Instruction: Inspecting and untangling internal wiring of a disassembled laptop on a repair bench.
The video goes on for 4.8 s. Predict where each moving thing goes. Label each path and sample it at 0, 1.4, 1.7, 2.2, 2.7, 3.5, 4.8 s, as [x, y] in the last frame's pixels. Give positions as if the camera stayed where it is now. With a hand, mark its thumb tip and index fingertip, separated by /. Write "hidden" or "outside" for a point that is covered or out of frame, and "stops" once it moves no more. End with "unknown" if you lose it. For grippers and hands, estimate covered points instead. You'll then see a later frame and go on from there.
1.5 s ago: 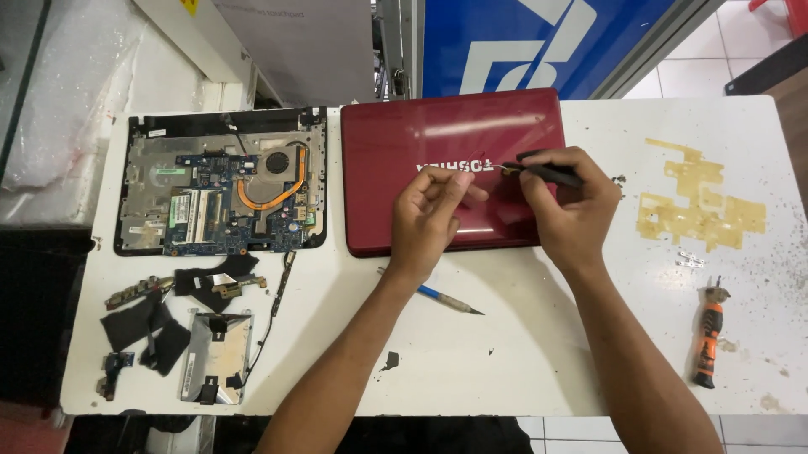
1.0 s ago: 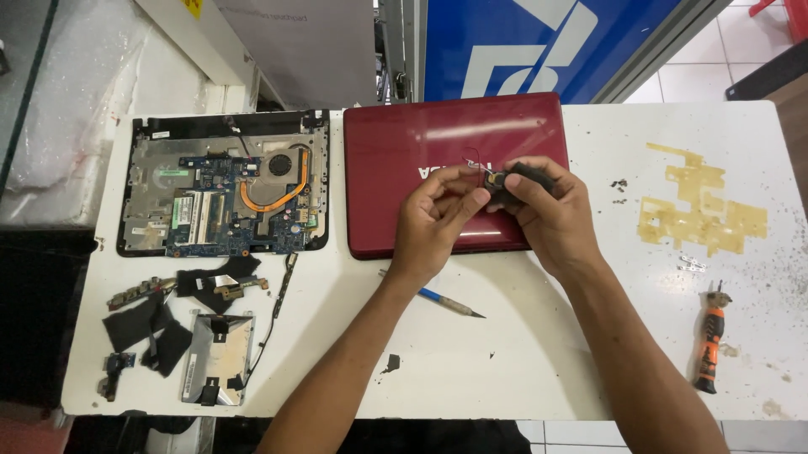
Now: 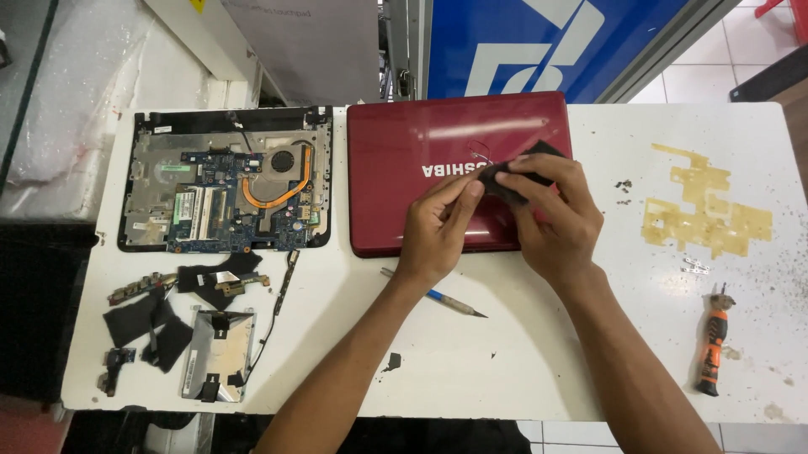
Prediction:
black cloth: [526, 170] [535, 168] [525, 175] [536, 170] [526, 174] [544, 168] [541, 170]
right hand: [511, 181]/[502, 177] [529, 174]/[517, 170] [515, 185]/[502, 183] [532, 180]/[518, 174] [515, 195]/[496, 192] [533, 178]/[517, 176] [537, 189]/[515, 186]

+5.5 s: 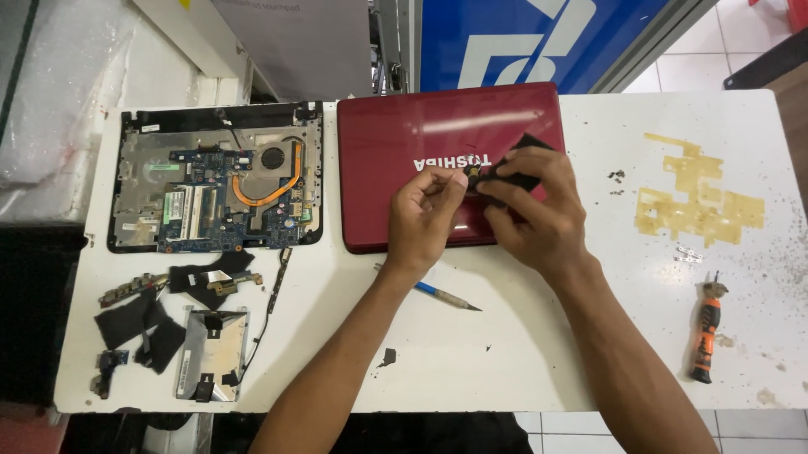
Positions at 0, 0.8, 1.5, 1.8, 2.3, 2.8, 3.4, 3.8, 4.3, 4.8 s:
black cloth: [518, 169] [522, 162] [534, 152] [520, 160] stops
left hand: [458, 178]/[467, 176] [456, 171]/[464, 175] [463, 172]/[469, 172] [470, 179]/[470, 176] [468, 176]/[466, 170] [468, 173]/[469, 166] [473, 181]/[465, 163] [473, 179]/[461, 178] [380, 138]/[417, 129] [429, 155]/[438, 136]
right hand: [502, 190]/[484, 188] [506, 184]/[487, 183] [520, 167]/[507, 166] [509, 178]/[492, 180] [505, 181]/[487, 183] [482, 173]/[490, 157] [484, 174]/[490, 172] [486, 175]/[488, 171] [483, 177]/[490, 177] [481, 179]/[485, 177]

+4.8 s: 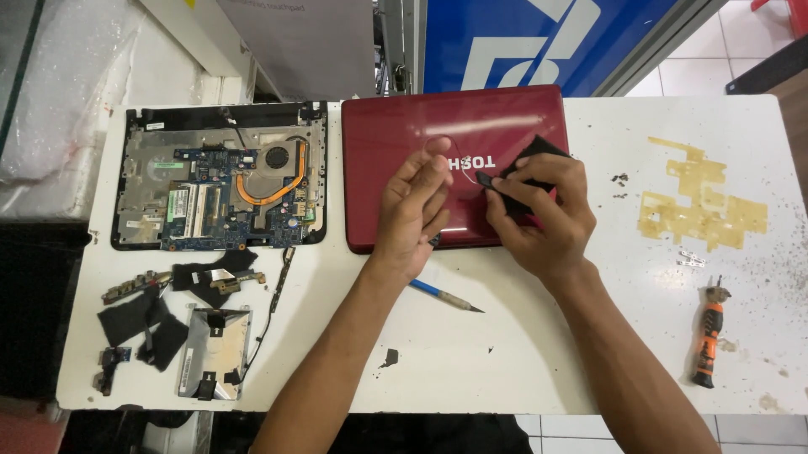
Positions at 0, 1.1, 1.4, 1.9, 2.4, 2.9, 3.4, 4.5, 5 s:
black cloth: [528, 170] [520, 173] [516, 174] [512, 168] [536, 161] [526, 173] [535, 168] [519, 177] [546, 167]
left hand: [440, 161]/[448, 142] [477, 179]/[480, 157] [467, 175]/[473, 155] [471, 180]/[476, 161] [475, 179]/[475, 168] [476, 181]/[470, 181] [476, 183]/[471, 179] [473, 181]/[468, 181] [480, 186]/[470, 183]
right hand: [492, 186]/[496, 185] [485, 187]/[491, 181] [487, 190]/[493, 172] [489, 186]/[493, 176] [527, 170]/[516, 168] [520, 199]/[495, 192] [526, 190]/[505, 183] [507, 201]/[488, 197] [537, 181]/[520, 173]

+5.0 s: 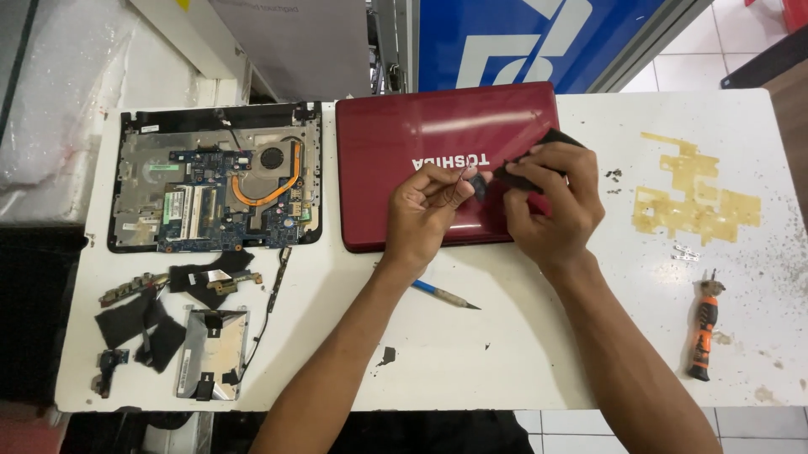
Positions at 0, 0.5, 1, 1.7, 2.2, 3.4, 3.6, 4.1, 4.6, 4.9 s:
black cloth: [538, 163] [516, 170] stops
right hand: [529, 177]/[512, 169] [512, 192]/[488, 185] [502, 182]/[487, 179] [503, 179]/[488, 175] [506, 188]/[485, 183] [508, 190]/[487, 185] [509, 195]/[485, 189] [508, 187]/[487, 183] [504, 185]/[486, 183] [508, 196]/[487, 192]

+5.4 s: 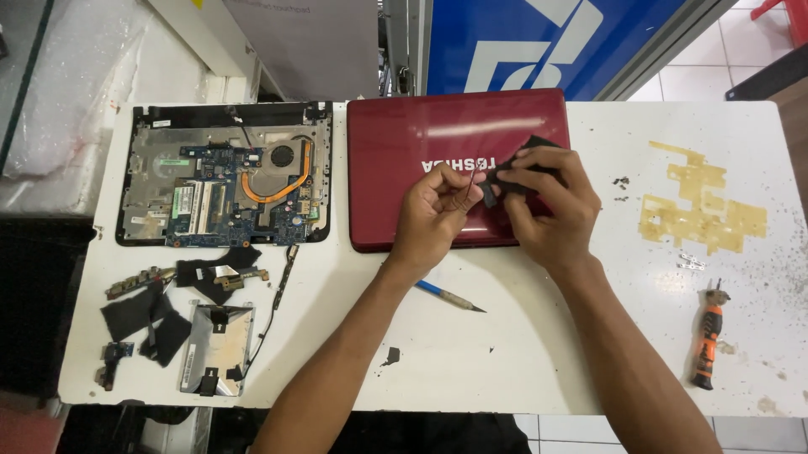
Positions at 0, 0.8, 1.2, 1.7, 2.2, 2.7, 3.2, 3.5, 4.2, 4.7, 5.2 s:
black cloth: [526, 165] [529, 166] [524, 166] [539, 158] [536, 169] [587, 165] [559, 177] [562, 161] [486, 181] [500, 178] [515, 161]
small black laptop speakers with thin wires: [486, 190] [477, 177] [467, 167] [470, 172] [480, 181] [549, 144] [521, 164] [484, 187] [468, 179] [479, 173] [492, 168]
left hand: [479, 189]/[471, 187] [465, 178]/[455, 184] [454, 166]/[447, 172] [463, 160]/[458, 167] [467, 176]/[463, 177] [482, 191]/[486, 168] [452, 166]/[455, 158] [441, 181]/[463, 166] [460, 186]/[465, 165] [471, 187]/[466, 179] [453, 172]/[462, 174]
right hand: [520, 180]/[505, 176] [519, 193]/[497, 190] [514, 194]/[493, 188] [527, 180]/[509, 181] [488, 186]/[490, 182] [564, 142]/[565, 149] [534, 164]/[537, 164] [561, 167]/[566, 150] [491, 187]/[490, 164] [487, 186]/[488, 175] [513, 167]/[509, 166]

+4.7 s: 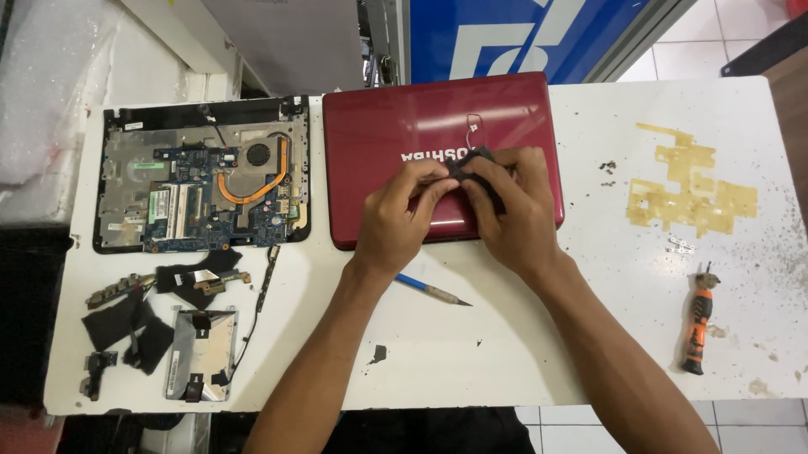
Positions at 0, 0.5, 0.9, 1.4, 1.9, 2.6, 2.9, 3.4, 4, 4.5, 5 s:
black cloth: [481, 170] [495, 153] [531, 130] [524, 152] [508, 167] [522, 151] [486, 173] [485, 180] [513, 165] [493, 176] [517, 159]
small black laptop speakers with thin wires: [458, 166] [471, 160] [504, 139] [496, 144] [482, 194] [499, 154] [463, 177] [461, 184] [439, 190] [444, 176] [466, 175]
left hand: [451, 182]/[444, 174] [431, 167]/[440, 168] [387, 147]/[397, 147] [390, 145]/[396, 143] [407, 155]/[411, 154] [368, 140]/[368, 142] [476, 192]/[465, 157] [472, 188]/[466, 174] [425, 163]/[427, 161] [439, 163]/[437, 144] [467, 183]/[463, 168]
right hand: [468, 179]/[468, 168] [493, 159]/[490, 158] [525, 136]/[522, 142] [511, 143]/[514, 145] [519, 150]/[505, 150] [537, 139]/[531, 141] [500, 158]/[498, 153] [494, 163]/[489, 158] [486, 163]/[513, 153] [473, 173]/[489, 166] [491, 164]/[529, 151]

